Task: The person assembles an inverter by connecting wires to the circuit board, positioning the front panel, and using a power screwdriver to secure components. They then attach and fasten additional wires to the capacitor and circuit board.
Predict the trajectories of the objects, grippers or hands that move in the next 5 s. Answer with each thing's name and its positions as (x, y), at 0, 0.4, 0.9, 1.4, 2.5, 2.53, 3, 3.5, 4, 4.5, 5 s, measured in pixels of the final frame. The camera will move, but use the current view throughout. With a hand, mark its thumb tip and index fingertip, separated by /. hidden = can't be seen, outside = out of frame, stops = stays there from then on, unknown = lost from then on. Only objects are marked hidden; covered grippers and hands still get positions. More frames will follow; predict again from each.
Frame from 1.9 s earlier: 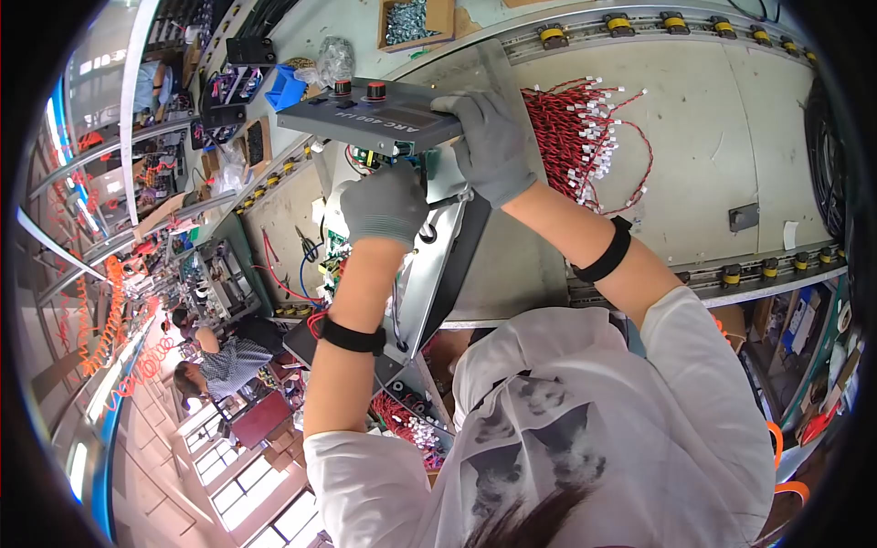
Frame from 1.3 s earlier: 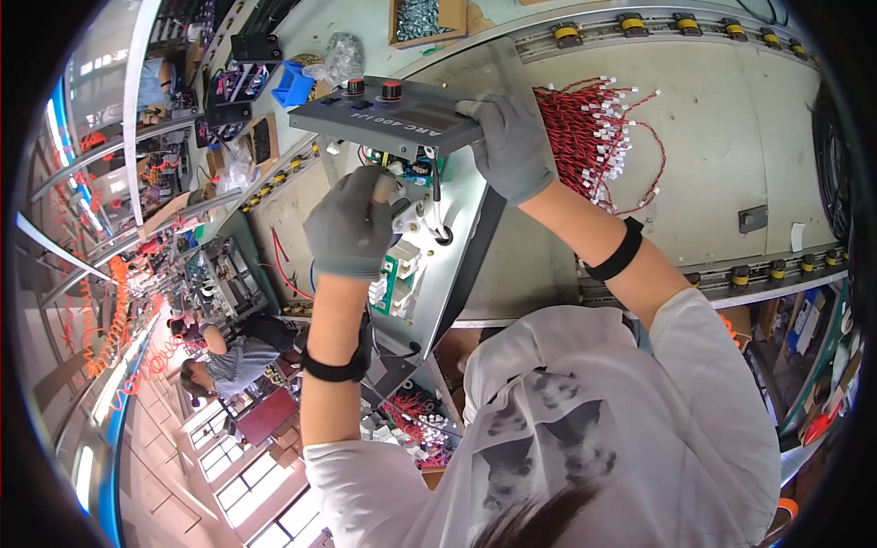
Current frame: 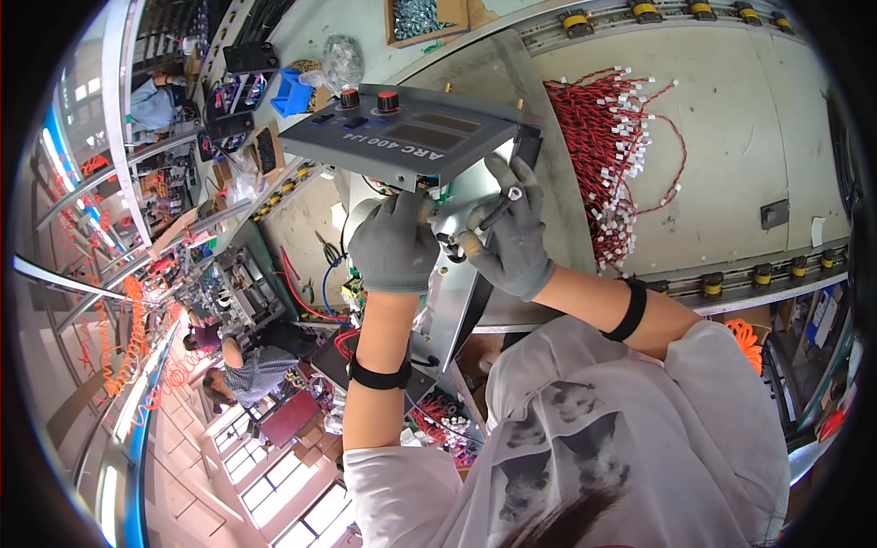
open gray inverter chassis with circuit boards: (428, 240) (430, 242) (427, 240) (429, 247) (418, 238) (422, 240) (569, 217) (603, 251) (620, 258) (635, 229) (635, 229)
left hand: (416, 220)/(419, 193) (413, 217)/(419, 188) (422, 216)/(427, 198) (436, 209)/(429, 208) (327, 352)/(329, 339) (330, 354)/(333, 341) (485, 410)/(473, 381) (530, 446)/(564, 412) (545, 434)/(568, 406) (607, 306)/(621, 285) (610, 325)/(614, 303)
right hand: (471, 235)/(484, 218) (469, 237)/(484, 220) (470, 235)/(482, 221) (469, 237)/(475, 215) (468, 286)/(473, 279) (471, 286)/(477, 280) (666, 265)/(663, 244) (628, 430)/(679, 430) (670, 438)/(707, 418) (637, 365)/(648, 344) (635, 365)/(650, 350)

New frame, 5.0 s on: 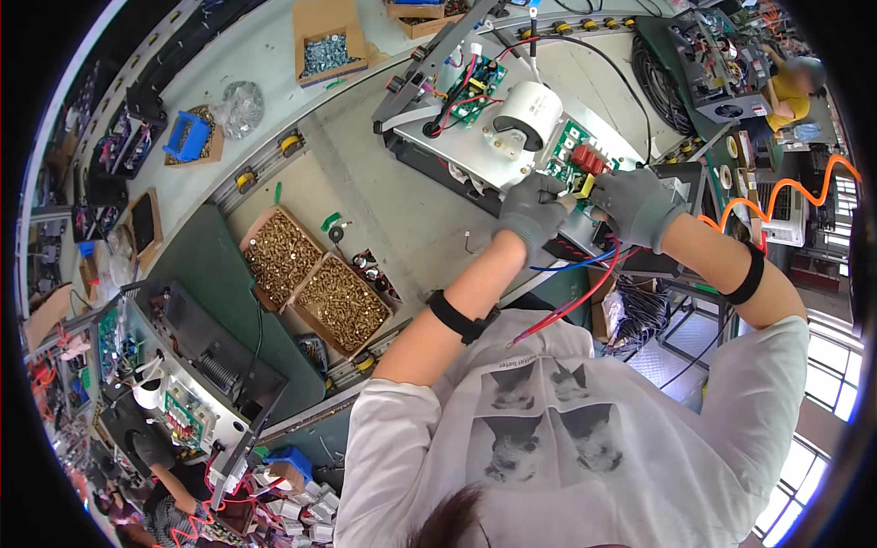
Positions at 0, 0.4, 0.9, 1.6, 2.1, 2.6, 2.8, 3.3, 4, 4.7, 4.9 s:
left hand: (569, 199)/(561, 189) (594, 242)/(596, 216) (598, 245)/(588, 216) (602, 239)/(588, 220) (572, 197)/(557, 179) (558, 192)/(551, 192) (567, 197)/(552, 189) (561, 192)/(547, 187) (503, 162)/(482, 147) (443, 135)/(417, 121) (454, 139)/(428, 120)
right hand: (603, 217)/(604, 204) (613, 215)/(604, 209) (607, 216)/(606, 211) (603, 220)/(607, 214) (595, 176)/(579, 161) (586, 181)/(579, 173) (583, 183)/(576, 176) (570, 186)/(572, 179) (550, 164)/(557, 150) (474, 74)/(484, 71) (476, 91)/(477, 85)

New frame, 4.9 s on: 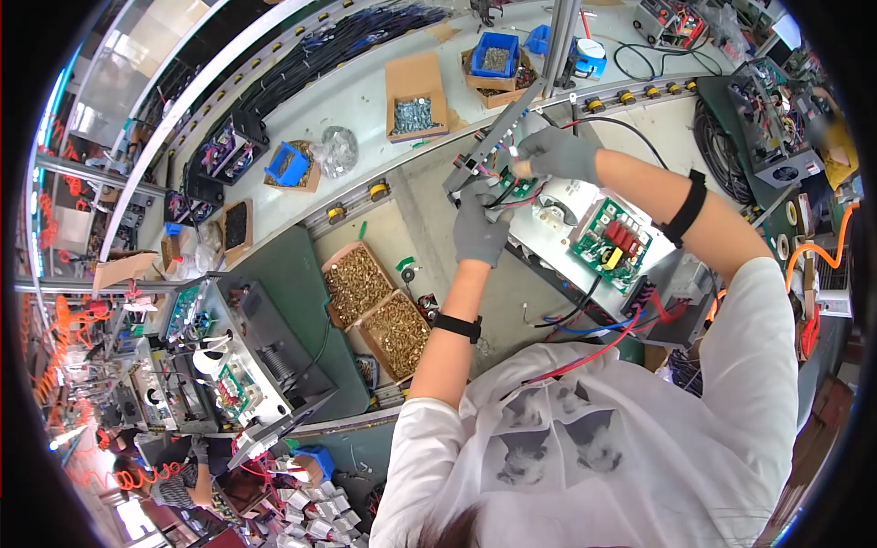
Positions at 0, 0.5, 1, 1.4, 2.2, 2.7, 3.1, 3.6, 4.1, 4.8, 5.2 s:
left hand: (507, 210)/(485, 192) (502, 221)/(490, 215) (514, 207)/(509, 197) (514, 209)/(509, 210) (483, 201)/(480, 196) (493, 192)/(488, 183) (494, 195)/(490, 184) (527, 173)/(513, 161) (524, 158)/(514, 149) (521, 180)/(515, 170) (478, 162)/(467, 149)
right hand: (520, 173)/(524, 166) (530, 204)/(517, 193) (547, 175)/(539, 163) (533, 158)/(547, 173) (520, 141)/(524, 132) (513, 145)/(518, 132) (518, 148)/(525, 129) (527, 136)/(527, 124) (527, 142)/(533, 132) (520, 134)/(525, 133) (519, 143)/(527, 141)

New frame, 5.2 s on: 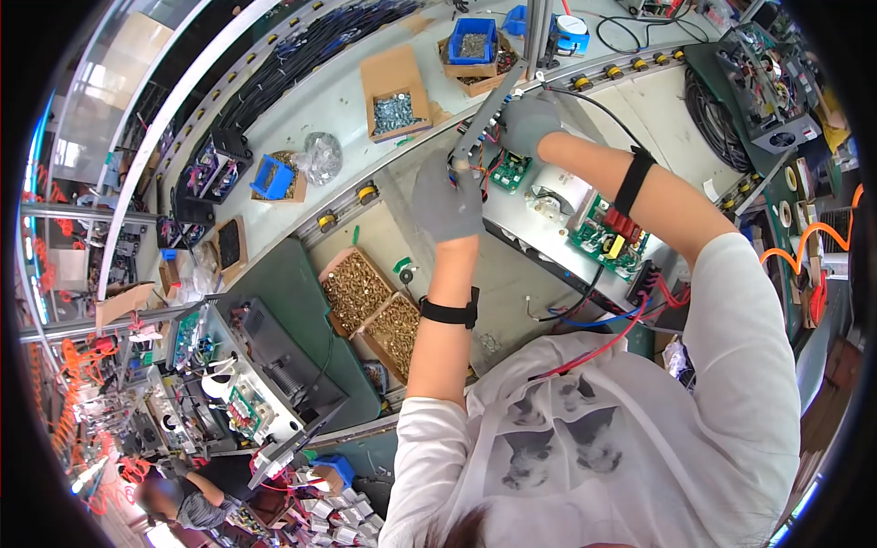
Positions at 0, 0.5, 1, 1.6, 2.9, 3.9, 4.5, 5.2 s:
left hand: (461, 160)/(448, 147) (454, 159)/(446, 156) (452, 161)/(442, 151) (455, 155)/(446, 148) (454, 153)/(443, 148) (485, 192)/(439, 186) (470, 177)/(424, 178) (475, 196)/(455, 189)
right hand: (505, 133)/(513, 129) (501, 140)/(512, 133) (500, 140)/(511, 134) (500, 140)/(510, 130) (500, 137)/(509, 126) (497, 135)/(506, 124) (495, 135)/(507, 126) (502, 176)/(497, 160)

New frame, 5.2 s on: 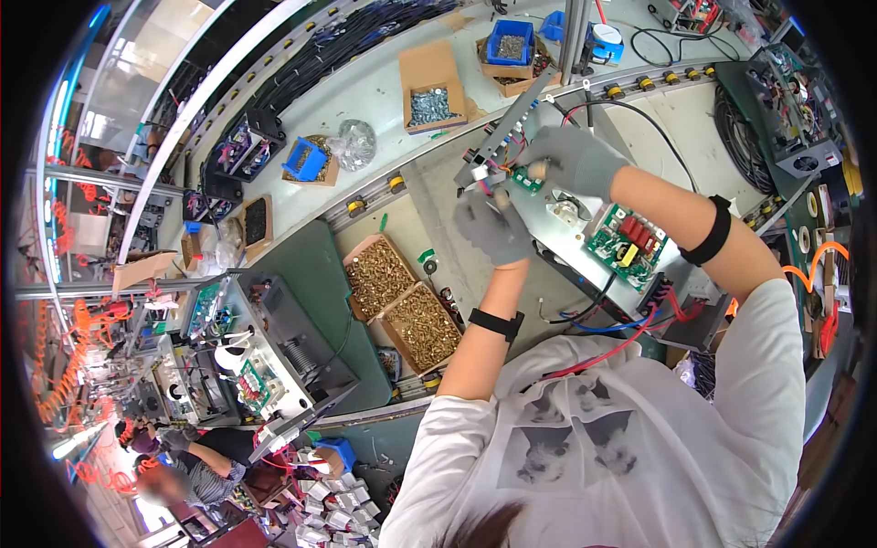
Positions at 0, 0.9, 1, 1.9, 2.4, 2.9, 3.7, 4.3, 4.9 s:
open gray inverter chassis with circuit boards: (593, 219) (593, 219) (593, 219) (593, 219) (593, 219) (593, 219) (593, 219) (593, 219) (576, 222)
left hand: (505, 191)/(486, 183) (498, 180)/(490, 178) (497, 178)/(488, 176) (510, 151)/(503, 156) (505, 166)/(497, 165) (456, 178)/(443, 165) (458, 183)/(443, 165) (457, 180)/(444, 167) (457, 177)/(445, 173)
right hand: (532, 175)/(528, 159) (522, 137)/(531, 129) (520, 138)/(529, 130) (519, 149)/(513, 141) (515, 149)/(516, 141) (496, 154)/(512, 143) stops

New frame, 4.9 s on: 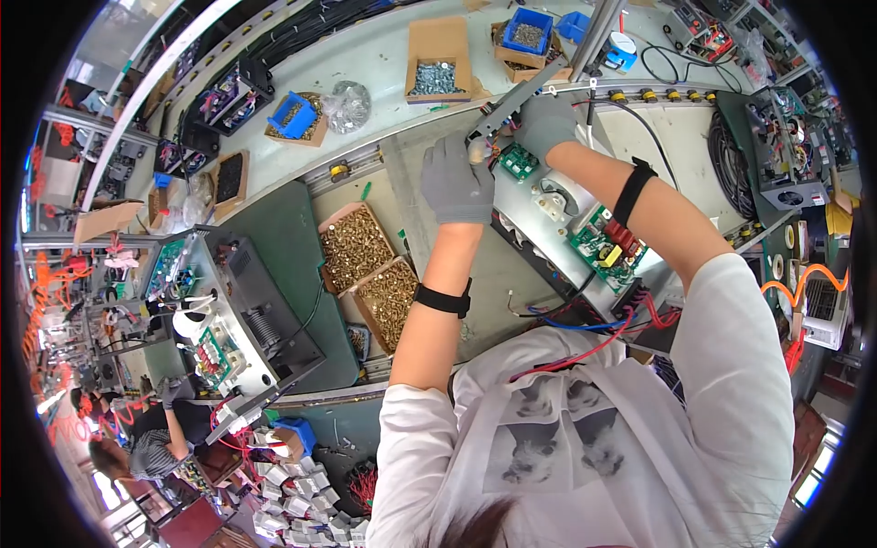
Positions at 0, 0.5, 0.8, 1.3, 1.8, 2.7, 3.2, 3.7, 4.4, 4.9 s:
open gray inverter chassis with circuit boards: (578, 212) (577, 211) (568, 214) (565, 219) (567, 216) (573, 216) (571, 204) (562, 210) (582, 207) (597, 197)
left hand: (479, 143)/(465, 139) (506, 120)/(500, 103) (512, 117)/(506, 96) (506, 120)/(503, 99) (450, 155)/(432, 135) (461, 190)/(450, 180) (459, 213)/(469, 204) (447, 210)/(474, 202) (517, 253)/(518, 215) (535, 298)/(552, 272)
right hand: (511, 132)/(530, 122) (530, 120)/(529, 119) (528, 122)/(524, 113) (517, 126)/(515, 118) (533, 141)/(527, 128) (583, 244)/(581, 231) (567, 325)/(556, 311) (514, 205)/(507, 226) (688, 320)/(720, 297) (726, 237)/(725, 206)

